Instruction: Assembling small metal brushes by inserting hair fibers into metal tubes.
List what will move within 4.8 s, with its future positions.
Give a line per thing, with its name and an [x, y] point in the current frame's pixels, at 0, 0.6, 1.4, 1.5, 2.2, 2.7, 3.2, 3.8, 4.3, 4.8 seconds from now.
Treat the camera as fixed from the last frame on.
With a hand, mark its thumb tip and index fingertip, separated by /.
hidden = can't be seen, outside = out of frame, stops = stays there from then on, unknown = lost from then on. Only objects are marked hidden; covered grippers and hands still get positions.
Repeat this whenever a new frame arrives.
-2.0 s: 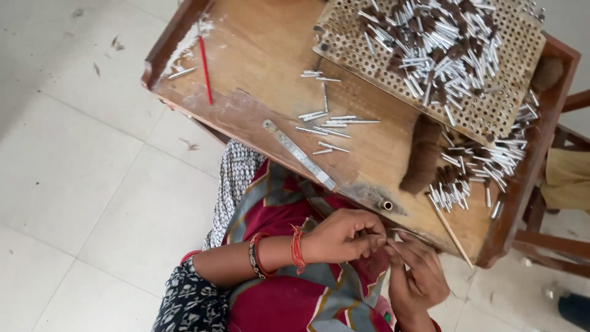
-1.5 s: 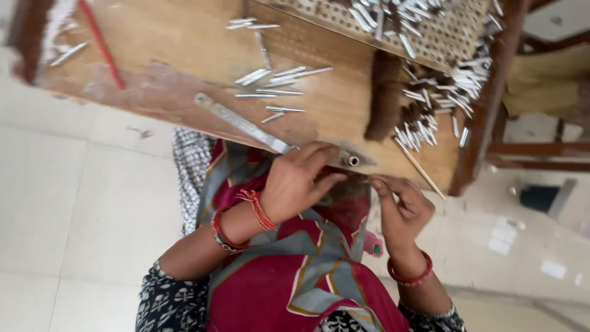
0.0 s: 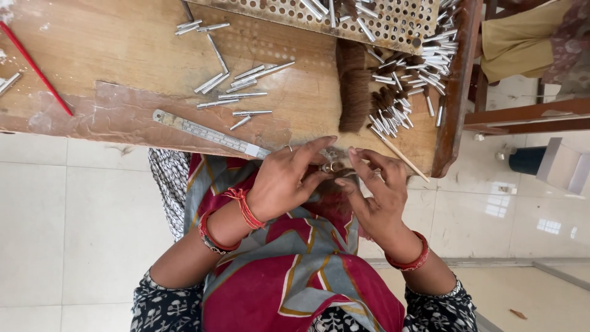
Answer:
tuft of brown hair fibers: [343, 172] hidden hidden hidden hidden hidden [341, 166] [338, 183] [336, 179] [329, 192]
small brass cylinder: [331, 168] [334, 163] [335, 163] [330, 162] [333, 161] [335, 165] [335, 164] [333, 153] stops
left hand: [323, 175]/[329, 135] [328, 181]/[326, 141] [330, 182]/[319, 151] [331, 182]/[320, 154] [328, 174]/[321, 161] [326, 177]/[325, 163] [335, 177]/[327, 157] [329, 182]/[338, 186] [321, 180]/[323, 180] [328, 196]/[328, 199]
right hand: [339, 180]/[348, 153] [340, 169]/[341, 153] [340, 173]/[337, 154] [341, 170]/[338, 152] [339, 172]/[338, 156] [338, 172]/[338, 154] [350, 164]/[349, 158] [347, 183]/[345, 177] [356, 187]/[354, 181] [337, 199]/[332, 184]

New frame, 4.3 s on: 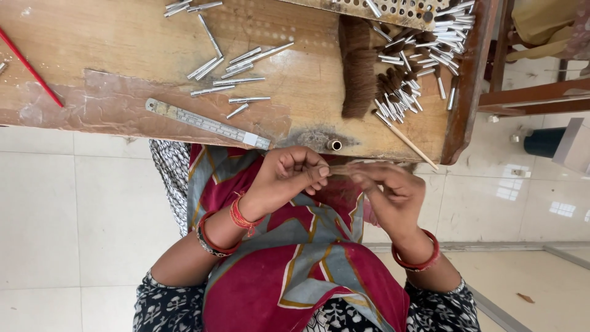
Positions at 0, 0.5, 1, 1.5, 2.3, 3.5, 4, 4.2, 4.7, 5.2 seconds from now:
short silver metal tube: [237, 111] [237, 111] [260, 136] [294, 137] [330, 179] [325, 172] [328, 174] [327, 171] [326, 170] [323, 162]
tuft of brown hair fibers: [339, 170] [332, 183] [331, 180] [331, 177] [342, 184] [343, 178] [342, 179] [343, 176] [342, 172] [345, 171]
left hand: [323, 170]/[325, 171] [330, 187]/[331, 191] [265, 135]/[260, 129] [287, 147]/[280, 137] [321, 173]/[323, 170] [316, 170]/[312, 163] [319, 171]/[320, 166] [316, 170]/[315, 162] [316, 170]/[314, 163] [323, 167]/[326, 157]
right hand: [360, 178]/[357, 172] [340, 191]/[335, 175] [351, 186]/[343, 175] [349, 179]/[346, 170] [344, 185]/[348, 177] [338, 193]/[350, 154] [347, 185]/[344, 171] [347, 189]/[355, 167] [332, 193]/[348, 163] [351, 162]/[360, 148]

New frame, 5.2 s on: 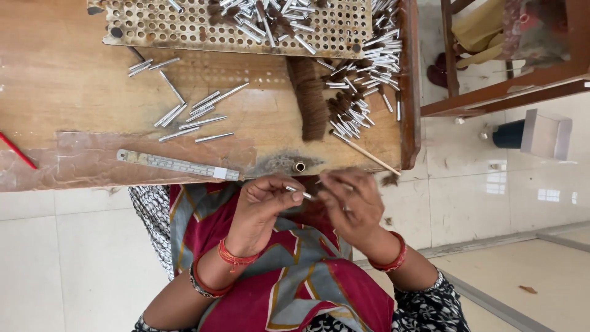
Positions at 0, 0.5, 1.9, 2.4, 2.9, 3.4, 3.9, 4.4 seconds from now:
short silver metal tube: [298, 192] [285, 173] [308, 190] [305, 191] [307, 200] [306, 198] [307, 199] [301, 198]
thin wooden-handled brush: [367, 154] [346, 200] [359, 158] stops
left hand: [294, 197]/[295, 188] [284, 174]/[286, 167] [307, 198]/[306, 187] [307, 201]/[304, 189] [312, 210]/[307, 200] [309, 207]/[305, 199] stops
right hand: [319, 189]/[322, 176] [334, 195]/[332, 186] [318, 196]/[317, 181] [325, 186]/[328, 182] [319, 198]/[321, 194] [315, 202]/[316, 195] [320, 200]/[319, 190] [325, 204]/[312, 189]

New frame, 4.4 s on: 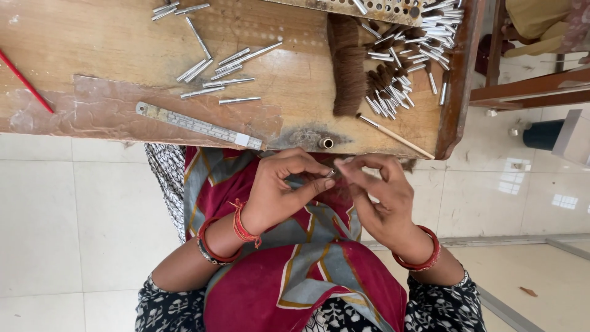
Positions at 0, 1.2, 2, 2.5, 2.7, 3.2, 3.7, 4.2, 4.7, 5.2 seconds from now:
short silver metal tube: [330, 173] [336, 174] [263, 72] stops
tuft of brown hair fibers: [336, 172] [351, 175] [341, 137] [346, 138] [347, 139] [340, 148] [329, 163] [332, 169] [338, 179] [333, 170]
left hand: [329, 184]/[326, 172] [328, 178]/[324, 172] [326, 119]/[323, 107] [341, 128]/[342, 119] [339, 129]/[341, 122] [349, 119]/[344, 107] [322, 172]/[319, 155] [325, 172]/[324, 168] [323, 174]/[322, 172] [321, 169]/[323, 168]
right hand: [351, 181]/[341, 165] [343, 175]/[353, 176] [355, 156]/[349, 139] [356, 154]/[347, 139] [354, 153]/[350, 140] [353, 158]/[348, 143] [343, 168]/[342, 160] [337, 180]/[336, 162] [336, 191]/[341, 160] [351, 176]/[351, 169]

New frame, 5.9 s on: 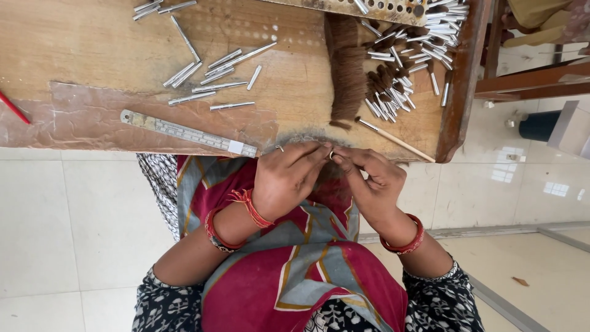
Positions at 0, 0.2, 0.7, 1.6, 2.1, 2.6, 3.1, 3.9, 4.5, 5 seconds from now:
tuft of brown hair fibers: [332, 150] [331, 151] hidden hidden hidden hidden [331, 152] [330, 176] [323, 185] [332, 180]
small brass cylinder: [330, 155] [329, 156] [320, 162] [326, 151] [325, 151] [324, 149] [324, 152] [322, 148] stops
left hand: [321, 162]/[329, 147] [319, 162]/[327, 149] [316, 169]/[321, 131] [324, 167]/[316, 144] [324, 163]/[316, 144] [317, 161]/[314, 145] [325, 170]/[316, 147] [322, 181]/[327, 180] [320, 186]/[323, 187] [281, 103]/[280, 95]
right hand: [340, 159]/[340, 154] [339, 164]/[337, 150] [328, 176]/[330, 154] [333, 158]/[330, 141] [332, 159]/[328, 141] [323, 163]/[325, 138] [336, 154]/[336, 144] [341, 182]/[338, 173] [331, 192]/[328, 178] [342, 182]/[340, 175]

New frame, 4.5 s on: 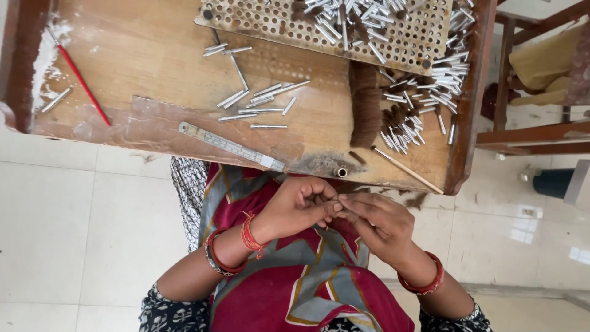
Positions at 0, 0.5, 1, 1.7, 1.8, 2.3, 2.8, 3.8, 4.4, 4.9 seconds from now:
short silver metal tube: [289, 105] [289, 105] [345, 169] [346, 199] [346, 198] [340, 196] [337, 207] [333, 189] [335, 191] [341, 194]
tuft of brown hair fibers: [339, 205] [348, 199] [351, 195] [352, 206] [351, 206] [348, 203] [353, 206] [349, 201] stops
left hand: [337, 206]/[339, 207] [308, 130]/[309, 124] [335, 178]/[334, 169] [337, 192]/[336, 189] [337, 193]/[335, 191] [333, 188]/[330, 183] [336, 193]/[333, 191] [331, 192]/[327, 181] [328, 193]/[326, 186] [332, 196]/[331, 188]
right hand: [346, 212]/[345, 198] [357, 202]/[357, 194] [368, 204]/[366, 194] [355, 208]/[359, 200] [354, 208]/[358, 201] [352, 204]/[354, 194] [359, 211]/[359, 196] [353, 209]/[354, 194] [349, 214]/[362, 192] [347, 202]/[349, 192]

